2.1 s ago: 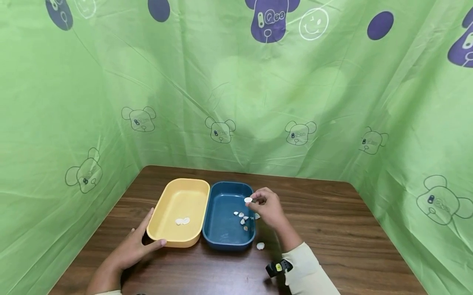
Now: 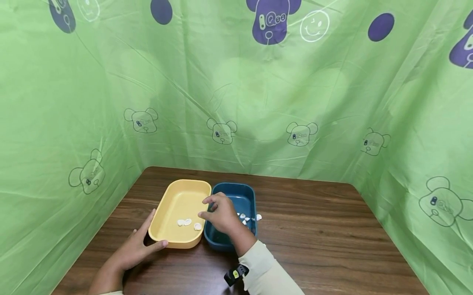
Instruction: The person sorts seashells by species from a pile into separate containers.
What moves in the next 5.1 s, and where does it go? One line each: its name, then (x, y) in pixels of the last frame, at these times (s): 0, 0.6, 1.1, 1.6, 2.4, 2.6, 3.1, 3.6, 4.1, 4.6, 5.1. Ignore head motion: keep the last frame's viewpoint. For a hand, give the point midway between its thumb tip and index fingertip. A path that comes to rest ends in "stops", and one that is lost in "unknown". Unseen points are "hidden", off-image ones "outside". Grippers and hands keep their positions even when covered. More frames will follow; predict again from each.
right hand: (198, 211) (206, 211) (216, 211) (232, 211) (257, 212) (260, 212) (259, 217) stops

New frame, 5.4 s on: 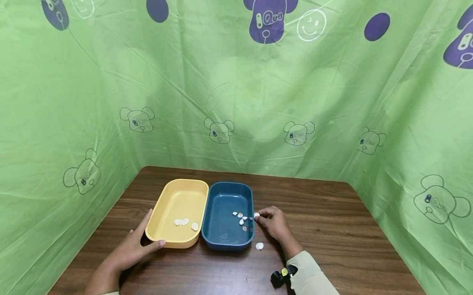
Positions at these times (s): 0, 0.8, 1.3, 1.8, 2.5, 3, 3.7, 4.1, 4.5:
white seashell: (256, 215) (260, 210) (263, 201) (258, 193) (236, 188) (220, 189) (201, 197) (197, 198) (191, 216)
right hand: (256, 219) (260, 213) (263, 204) (256, 195) (235, 190) (218, 191) (198, 199) (194, 199) (198, 197)

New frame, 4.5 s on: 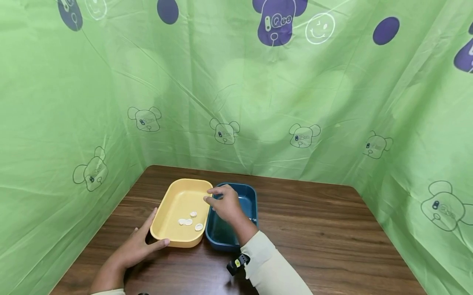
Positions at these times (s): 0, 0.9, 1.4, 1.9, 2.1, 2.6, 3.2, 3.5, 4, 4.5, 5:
right hand: (203, 197) (224, 197) (243, 203) (257, 212) (261, 216) (267, 226) (265, 234) (264, 241) (262, 249) stops

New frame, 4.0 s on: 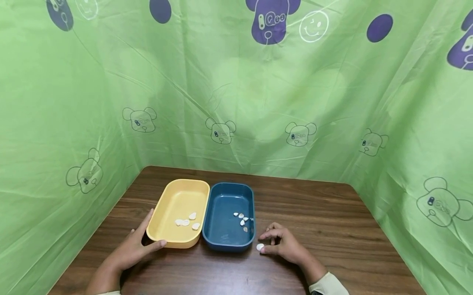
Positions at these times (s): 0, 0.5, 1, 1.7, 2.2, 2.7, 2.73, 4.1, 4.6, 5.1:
white seashell: (260, 247) (261, 245) (262, 242) (263, 237) (264, 229) (267, 217) (266, 216) (217, 201) (201, 202) (194, 215)
right hand: (259, 248) (260, 251) (261, 248) (262, 242) (263, 233) (266, 221) (266, 220) (216, 205) (200, 206) (193, 200)

